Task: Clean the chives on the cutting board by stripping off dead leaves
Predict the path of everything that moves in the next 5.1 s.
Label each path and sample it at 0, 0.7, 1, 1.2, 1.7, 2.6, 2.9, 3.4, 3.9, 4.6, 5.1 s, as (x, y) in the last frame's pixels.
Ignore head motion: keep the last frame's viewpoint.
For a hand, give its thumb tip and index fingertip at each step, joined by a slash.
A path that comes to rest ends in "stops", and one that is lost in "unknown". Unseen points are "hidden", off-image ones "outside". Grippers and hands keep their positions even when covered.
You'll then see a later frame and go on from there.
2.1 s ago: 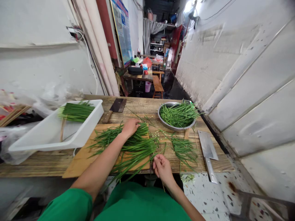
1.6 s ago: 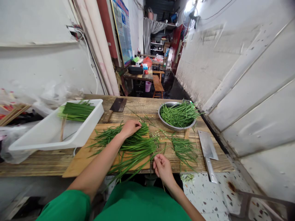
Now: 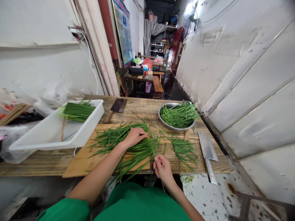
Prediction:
left hand: (147, 137)/(149, 137) (143, 126)/(142, 128) (142, 127)/(141, 127) (142, 127)/(141, 127) (141, 126)/(141, 127) (142, 128)/(142, 129) (145, 132)/(145, 134) (146, 133)/(146, 135) (145, 133)/(146, 134) (147, 136)/(147, 137) (145, 136)/(145, 137)

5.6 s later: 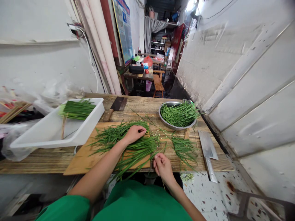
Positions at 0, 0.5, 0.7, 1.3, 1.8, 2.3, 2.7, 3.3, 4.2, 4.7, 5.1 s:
left hand: (145, 132)/(146, 133) (146, 132)/(148, 132) (147, 133)/(148, 133) (139, 126)/(140, 125) (141, 127)/(141, 127) (142, 129)/(143, 129) (145, 133)/(146, 134) (146, 132)/(147, 133) (146, 132)/(147, 133) (147, 132)/(148, 133) (146, 136)/(148, 136)

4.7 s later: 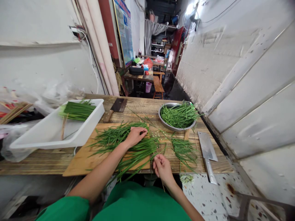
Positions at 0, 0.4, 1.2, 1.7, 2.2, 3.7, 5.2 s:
left hand: (146, 133)/(148, 134) (146, 138)/(148, 138) (142, 129)/(143, 129) (146, 133)/(147, 133) (146, 133)/(147, 133) (144, 131)/(144, 132) (146, 134)/(147, 134)

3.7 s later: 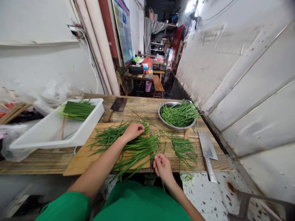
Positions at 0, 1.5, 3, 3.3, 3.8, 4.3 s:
left hand: (143, 130)/(144, 131) (146, 133)/(147, 134) stops

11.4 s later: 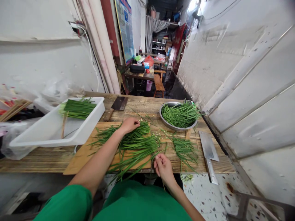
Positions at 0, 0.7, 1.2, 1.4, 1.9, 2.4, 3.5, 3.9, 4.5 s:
loose bunch of green chives: (121, 132) (124, 132) (127, 127) (128, 130) (126, 132) stops
left hand: (140, 126)/(140, 127) (138, 135)/(138, 130) (138, 130)/(141, 120) (134, 137)/(140, 127) (143, 126)/(143, 126) (145, 124)/(145, 124) (144, 127)/(146, 127) (142, 133)/(145, 133) (147, 131)/(149, 132)
right hand: (156, 155)/(156, 161) (157, 156)/(156, 161) (157, 156)/(156, 162) (157, 156)/(157, 162) (157, 156)/(156, 161) (157, 156)/(157, 161) (153, 163)/(155, 165) (151, 163)/(154, 162) (157, 155)/(157, 159)

